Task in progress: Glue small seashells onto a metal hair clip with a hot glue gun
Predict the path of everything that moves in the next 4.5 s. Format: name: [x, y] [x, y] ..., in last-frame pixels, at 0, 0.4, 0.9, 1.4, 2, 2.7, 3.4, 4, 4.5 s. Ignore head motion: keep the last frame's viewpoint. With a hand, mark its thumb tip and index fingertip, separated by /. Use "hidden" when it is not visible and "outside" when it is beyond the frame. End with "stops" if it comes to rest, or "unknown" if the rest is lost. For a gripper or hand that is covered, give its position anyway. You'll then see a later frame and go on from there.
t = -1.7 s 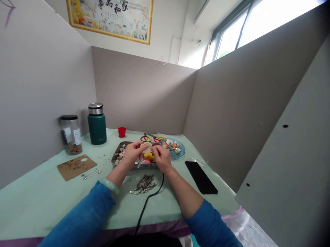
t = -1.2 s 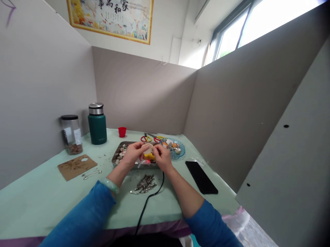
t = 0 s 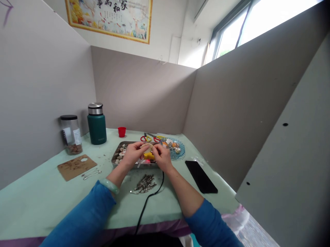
yellow hot glue gun: [149, 156] [149, 156] [149, 156] [149, 156] [149, 156] [148, 155] [153, 149] [157, 142] [154, 147]
cream seashell with hair clip: [147, 146] [147, 146] [147, 146] [147, 147] [146, 147] [141, 143] [139, 142] [140, 143] [137, 142]
left hand: [151, 146]/[150, 147] [150, 145]/[149, 147] [151, 146]/[149, 149] [151, 146]/[149, 150] [150, 146]/[146, 150] [143, 140]/[142, 142] stops
right hand: [154, 148]/[152, 151] [154, 148]/[151, 150] [154, 148]/[151, 151] [153, 149]/[151, 152] [152, 149]/[150, 152] [150, 159]/[150, 153] unknown

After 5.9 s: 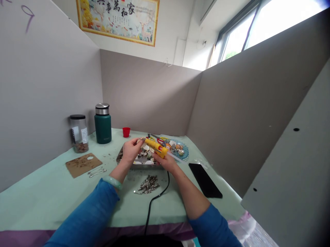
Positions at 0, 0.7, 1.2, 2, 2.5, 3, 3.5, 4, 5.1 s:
right hand: [153, 154]/[155, 160] [153, 155]/[154, 157] [153, 155]/[154, 156] [152, 155]/[154, 156] [152, 155]/[153, 155] [152, 155]/[154, 156] [152, 156]/[153, 157] [152, 156]/[153, 156] [156, 151]/[157, 151]

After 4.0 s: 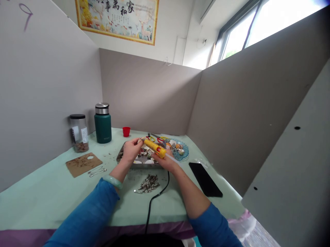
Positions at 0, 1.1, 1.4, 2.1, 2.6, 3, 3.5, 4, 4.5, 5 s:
yellow hot glue gun: [156, 148] [160, 145] [154, 150] [153, 157] stops
cream seashell with hair clip: hidden [143, 142] [144, 142] [149, 145] [151, 147] stops
right hand: [152, 155]/[153, 155] [156, 150]/[157, 151] [154, 157]/[157, 149] [154, 149]/[156, 150] [156, 148]/[156, 151] [156, 149]/[157, 153] [156, 149]/[158, 153] [156, 149]/[158, 153] [156, 147]/[157, 150] [156, 147]/[156, 150]

